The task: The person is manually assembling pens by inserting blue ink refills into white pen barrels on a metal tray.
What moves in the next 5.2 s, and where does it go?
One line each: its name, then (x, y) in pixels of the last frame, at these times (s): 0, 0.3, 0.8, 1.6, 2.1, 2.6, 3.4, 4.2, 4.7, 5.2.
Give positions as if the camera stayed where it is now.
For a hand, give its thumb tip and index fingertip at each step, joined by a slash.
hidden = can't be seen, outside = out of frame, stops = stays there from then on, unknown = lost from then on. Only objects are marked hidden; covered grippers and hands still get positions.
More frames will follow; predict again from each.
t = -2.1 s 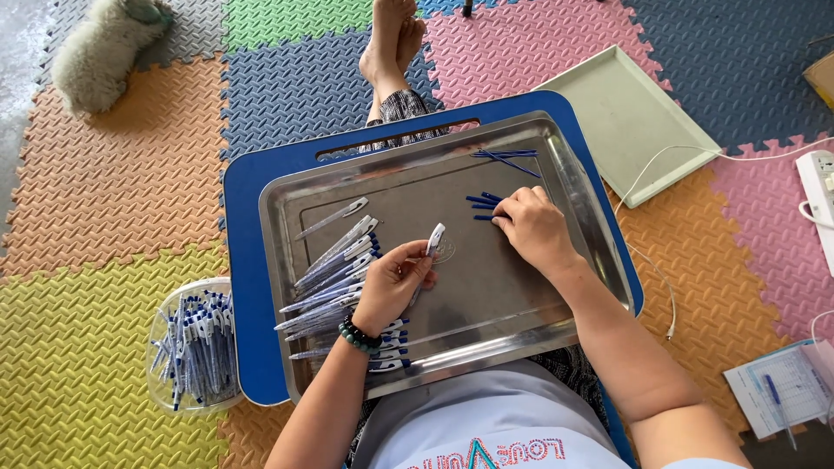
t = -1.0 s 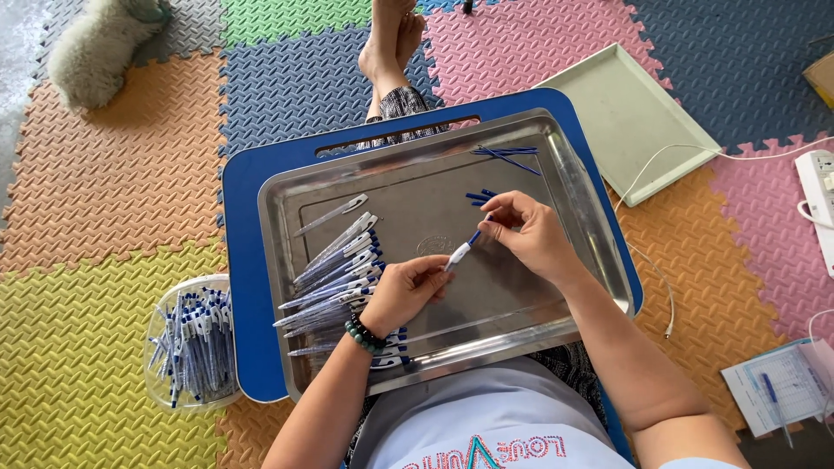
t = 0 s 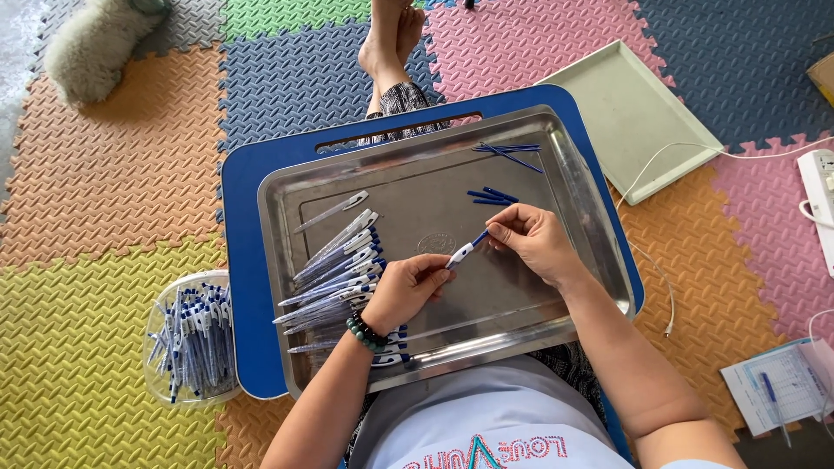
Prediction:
clear pen barrel with white clip: (450, 263) (452, 264) (456, 267) (453, 261) (451, 262) (449, 262) (441, 259) (330, 260) (330, 247) (331, 252)
clear pen barrel with white clip: (339, 245) (339, 245) (339, 245) (339, 245) (339, 245) (339, 245) (339, 245) (338, 233) (337, 217) (336, 206)
clear pen barrel with white clip: (335, 240) (335, 240) (335, 240) (335, 240) (335, 240) (335, 240) (335, 240) (332, 230) (343, 195) (343, 195)
left hand: (444, 275)/(451, 261) (446, 275)/(454, 263) (451, 277)/(458, 264) (443, 276)/(449, 264) (440, 276)/(446, 264) (440, 276)/(445, 262) (432, 273)/(437, 257) (329, 279)/(345, 264) (309, 255)/(323, 236) (328, 213)/(329, 186)
right hand: (489, 226)/(490, 224) (491, 224)/(492, 223) (490, 230)/(486, 226) (483, 233)/(482, 235) (480, 236)/(480, 243) (478, 230)/(485, 251) (466, 217)/(482, 251) (371, 218)/(366, 204) (378, 206)/(382, 198) (398, 204)/(397, 197)

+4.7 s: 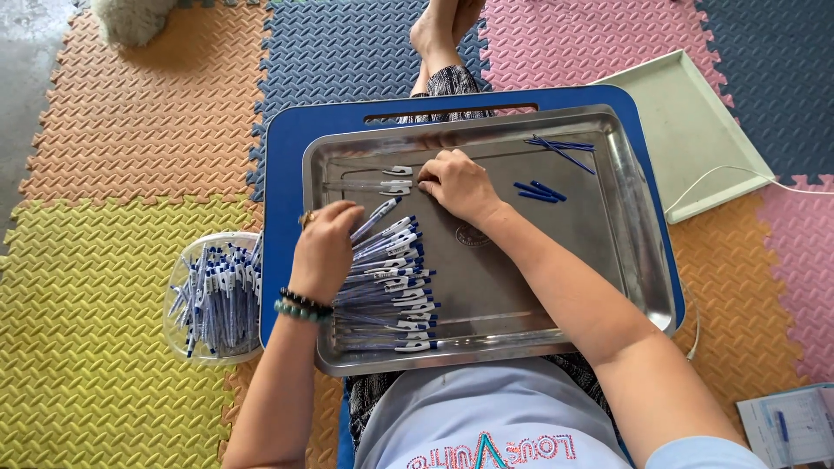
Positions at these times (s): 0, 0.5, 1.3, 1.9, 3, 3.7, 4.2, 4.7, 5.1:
clear pen barrel with white clip: (378, 191) (376, 180) (467, 217) (486, 250) (484, 247) (478, 244) (491, 255) (485, 247) (483, 249)
thin blue ink refill: (566, 156) (566, 156) (566, 156) (566, 156) (561, 158) (531, 200) (521, 218) hidden hidden
left hand: (346, 226)/(363, 209) (366, 186)/(371, 159) (463, 235)/(474, 217) (478, 263)/(489, 248) (479, 257)/(491, 242) (471, 256)/(481, 239) (484, 269)/(495, 252) (478, 263)/(487, 232) (478, 274)/(474, 209)
right hand: (418, 186)/(424, 178) (439, 186)/(439, 179) (529, 217)/(523, 215) (522, 204)/(526, 199) (584, 167)/(587, 164) (557, 186)/(556, 185) (527, 205)/(531, 200) (540, 214)/(540, 203) (544, 210)/(546, 202)

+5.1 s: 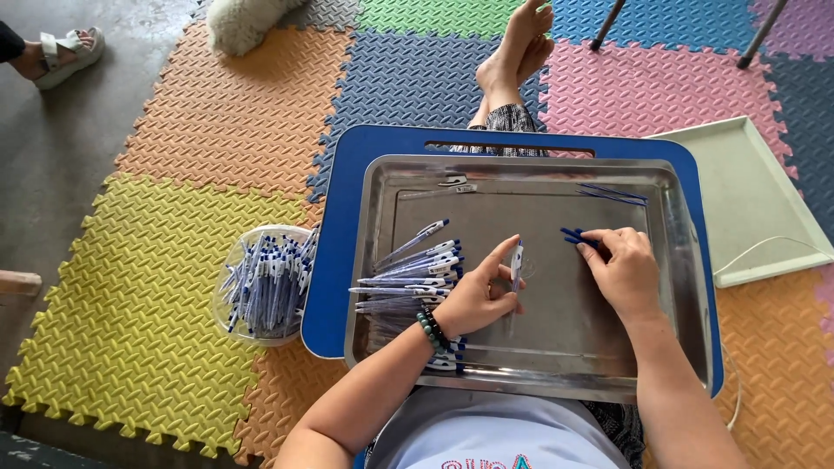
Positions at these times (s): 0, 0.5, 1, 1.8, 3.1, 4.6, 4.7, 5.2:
clear pen barrel with white clip: (516, 276) (514, 286) (508, 281) (499, 277) (515, 279) (513, 276) (512, 274) (404, 238)
short blue pen plunger: (576, 240) (573, 235) (568, 234) (564, 236) (557, 247) (543, 256) (542, 254) (433, 220)
pair of short blue pen plungers: hidden hidden hidden (581, 246) (574, 351) stops
left hand: (508, 299)/(511, 236) (509, 306)/(516, 245) (503, 301)/(504, 239) (500, 284)/(496, 236) (508, 292)/(521, 272) (506, 285)/(514, 272) (504, 283)/(515, 269) (401, 240)/(416, 233)
right hand: (581, 247)/(584, 239) (579, 244)/(583, 237) (576, 243)/(582, 232) (572, 251)/(578, 246) (561, 242)/(567, 233) (549, 252)/(544, 258) (550, 248)/(542, 249) (550, 249)/(545, 243)

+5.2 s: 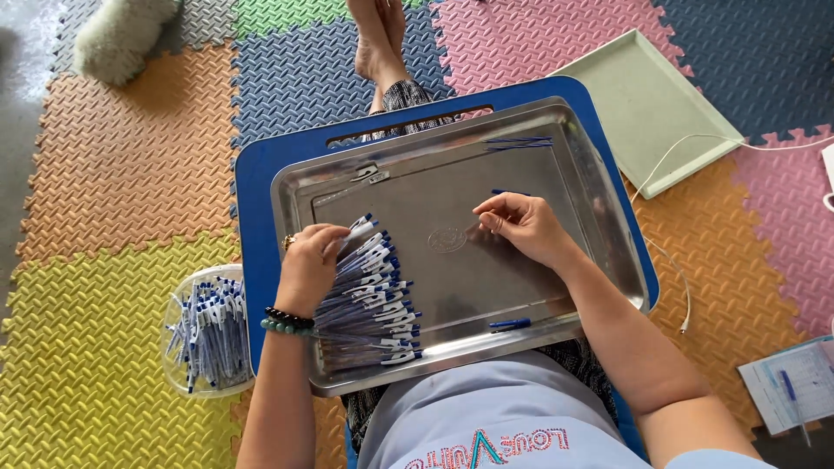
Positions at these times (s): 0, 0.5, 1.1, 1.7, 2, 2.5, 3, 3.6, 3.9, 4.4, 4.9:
clear pen barrel with white clip: (341, 241) (362, 273) (355, 265) hidden hidden hidden hidden hidden hidden hidden hidden
clear pen barrel with white clip: (356, 186) (356, 186) (356, 186) (356, 186) (363, 177) (446, 221) (452, 231) (436, 223) (429, 223) (434, 226) (442, 231)
thin blue ink refill: (519, 146) (519, 146) (519, 146) (519, 146) (519, 146) (519, 146) (519, 146) (519, 143) (515, 150) (500, 165) (484, 165)
left hand: (339, 244)/(351, 233) (393, 326)/(374, 261) (406, 387)/(383, 290) (367, 215)/(355, 186) (362, 196)/(363, 172) (433, 239)/(442, 222) (438, 248)/(446, 227) (430, 240)/(434, 222) (428, 241)/(426, 217) (432, 245)/(430, 218) (439, 249)/(437, 220)
right hand: (482, 217)/(477, 212) (486, 214)/(482, 212) (471, 223)/(466, 216) (426, 175)/(429, 170) (456, 199)/(447, 191) (482, 176)/(486, 170) (466, 191)/(472, 185) (541, 142)/(538, 136) (535, 154)/(541, 149) (524, 143)/(525, 138) (499, 146)/(511, 128)

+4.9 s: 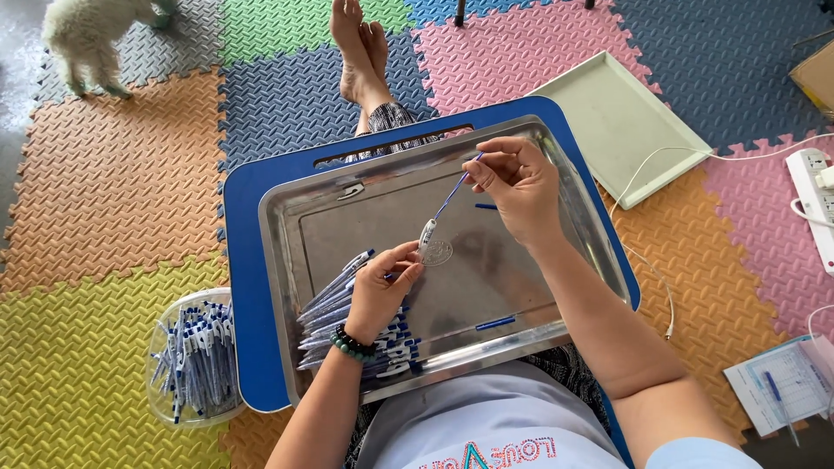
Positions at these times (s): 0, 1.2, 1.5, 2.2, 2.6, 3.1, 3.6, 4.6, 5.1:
short blue pen plunger: (489, 206) (452, 204) (441, 213) (452, 215) (458, 219) (461, 226) (462, 224) (455, 234) (440, 242)
left hand: (421, 268)/(417, 240) (413, 263)/(408, 239) (413, 265)/(410, 240) (414, 263)/(416, 243) (415, 262)/(418, 243) (415, 261)/(420, 245) (414, 260)/(416, 244) (416, 259)/(420, 243) (395, 266)/(401, 255)
right hand: (470, 168)/(480, 150) (461, 206)/(461, 204) (454, 213)/(452, 212) (461, 203)/(464, 196) (467, 208)/(469, 203) (469, 220)/(470, 214) (475, 211)/(477, 215) (454, 230)/(456, 236) (459, 256)/(460, 249)

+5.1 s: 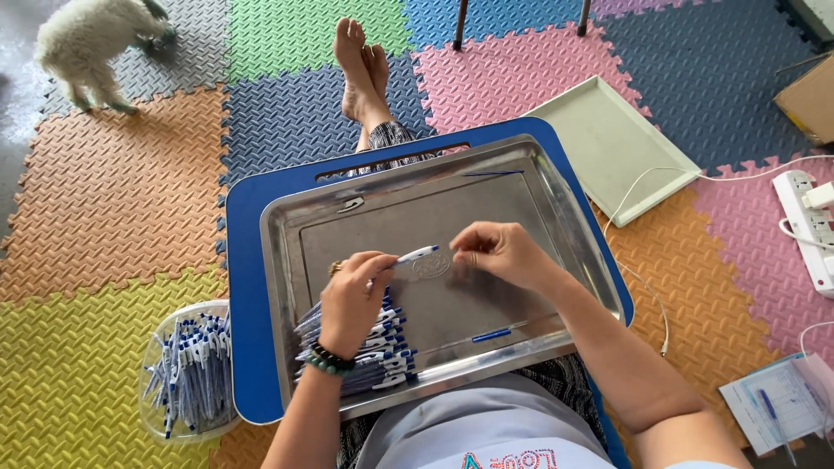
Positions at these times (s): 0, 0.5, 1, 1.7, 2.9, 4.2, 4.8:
clear pen barrel with white clip: (401, 261) (334, 268) (342, 264) hidden hidden hidden hidden
clear pen barrel with white clip: (338, 208) (338, 208) (338, 208) (328, 203) (413, 281) (496, 257) (503, 254)
pair of short blue pen plungers: (491, 335) (474, 307) (475, 236) (477, 159) (463, 232) (519, 265) (533, 272)
thin blue ink refill: (494, 173) (494, 173) (494, 173) (467, 165) hidden hidden hidden
bunch of blue and white pens: (362, 339) (362, 339) (362, 339) (362, 339) (337, 322) (361, 307) (324, 292)
left hand: (391, 271)/(397, 261) (321, 280)/(327, 269) (331, 279)/(339, 262) (321, 214)/(320, 197) (359, 381)/(344, 278) (368, 330)/(348, 296) (326, 319)/(311, 281)
right hand: (455, 261)/(455, 254) (487, 305)/(484, 301) outside (487, 166)/(482, 157) (466, 240)/(465, 229) (516, 278)/(528, 265) (526, 272)/(536, 262)

